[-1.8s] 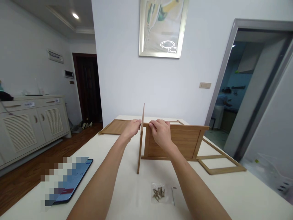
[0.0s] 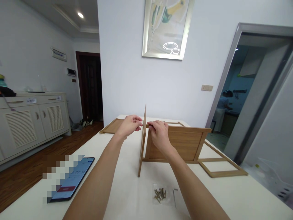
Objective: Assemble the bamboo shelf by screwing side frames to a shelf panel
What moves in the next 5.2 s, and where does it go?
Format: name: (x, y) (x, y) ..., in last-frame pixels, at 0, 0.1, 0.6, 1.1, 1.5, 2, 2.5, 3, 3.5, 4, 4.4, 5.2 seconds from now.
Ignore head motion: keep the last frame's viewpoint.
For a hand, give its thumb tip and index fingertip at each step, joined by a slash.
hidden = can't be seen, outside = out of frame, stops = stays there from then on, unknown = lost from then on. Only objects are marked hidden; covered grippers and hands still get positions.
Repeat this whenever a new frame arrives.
left hand: (143, 124)/(143, 123) (142, 123)/(142, 125) (143, 124)/(141, 129) (143, 125)/(141, 129) (142, 125)/(141, 129) (143, 127)/(143, 126) (141, 124)/(142, 127) stops

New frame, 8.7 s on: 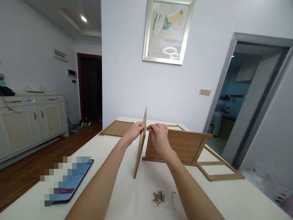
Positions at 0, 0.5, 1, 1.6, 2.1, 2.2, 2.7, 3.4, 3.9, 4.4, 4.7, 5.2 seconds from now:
bamboo side frame: (141, 142) (142, 142) (142, 140) (144, 133) (145, 132) (146, 131) (141, 131) (141, 133) (143, 134) (144, 135) (142, 134) (140, 132)
bamboo shelf panel: (175, 147) (176, 147) (175, 146) (175, 146) (173, 146) (172, 146) (173, 147) (173, 147) (168, 147) (164, 146) (163, 146) (166, 146)
left hand: (145, 127)/(142, 130) (146, 127)/(145, 131) (145, 125)/(144, 131) (147, 146)/(143, 154) unknown
right hand: (152, 128)/(148, 128) (151, 128)/(148, 128) (152, 128)/(149, 126) (179, 133)/(180, 123) (197, 148)/(202, 143) (194, 150)/(195, 146) (190, 152)/(190, 150) (190, 153)/(193, 156) (193, 155)/(193, 158) (192, 158)/(192, 158) (191, 159)/(191, 157) (189, 158)/(188, 157)

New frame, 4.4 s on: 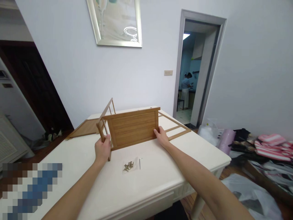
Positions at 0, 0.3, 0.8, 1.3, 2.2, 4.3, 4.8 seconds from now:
bamboo shelf panel: (133, 128) (133, 128) (136, 128) (135, 128) (134, 130) hidden (128, 131)
bamboo side frame: (167, 122) (167, 122) (167, 122) (167, 122) (166, 123) (165, 122) (154, 118)
left hand: (110, 135)/(108, 142) (109, 134)/(107, 137) (110, 134)/(109, 133) (109, 137)/(109, 134) (110, 138)/(109, 135) unknown
right hand: (155, 130)/(156, 130) (154, 131)/(155, 129) (153, 131)/(153, 130) (153, 131)/(154, 131) (187, 129)/(189, 132) (186, 122)/(188, 121) (167, 113)/(168, 109)

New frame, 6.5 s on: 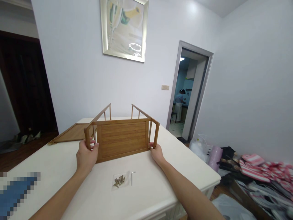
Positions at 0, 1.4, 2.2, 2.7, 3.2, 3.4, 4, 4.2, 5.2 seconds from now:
left hand: (98, 143)/(91, 139) (94, 139)/(84, 133) (141, 126)/(137, 122) (141, 126)/(138, 123) (141, 127)/(141, 120) (141, 124)/(142, 121) (142, 124)/(143, 122) (143, 126)/(143, 124) (141, 127)/(141, 125)
right hand: (151, 149)/(149, 145) (152, 151)/(150, 148) (153, 152)/(151, 149) (154, 152)/(151, 149) (153, 151)/(151, 149) (153, 150)/(151, 149) (155, 153)/(152, 151) (156, 157)/(154, 153) (158, 161)/(155, 159)

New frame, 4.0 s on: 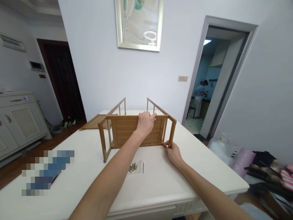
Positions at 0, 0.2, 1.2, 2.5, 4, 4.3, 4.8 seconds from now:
bamboo shelf panel: (137, 131) (138, 133) (133, 136) (136, 136) (136, 137) (136, 134) (134, 134)
left hand: (155, 118)/(156, 116) (156, 119)/(157, 117) (154, 121)/(154, 119) (155, 122)/(155, 120) (162, 121)/(171, 114) stops
right hand: (167, 148)/(165, 145) (169, 152)/(167, 148) (171, 156)/(168, 153) (171, 156)/(167, 153) (171, 153)/(169, 149) (172, 148)/(174, 144) (160, 158)/(158, 159)

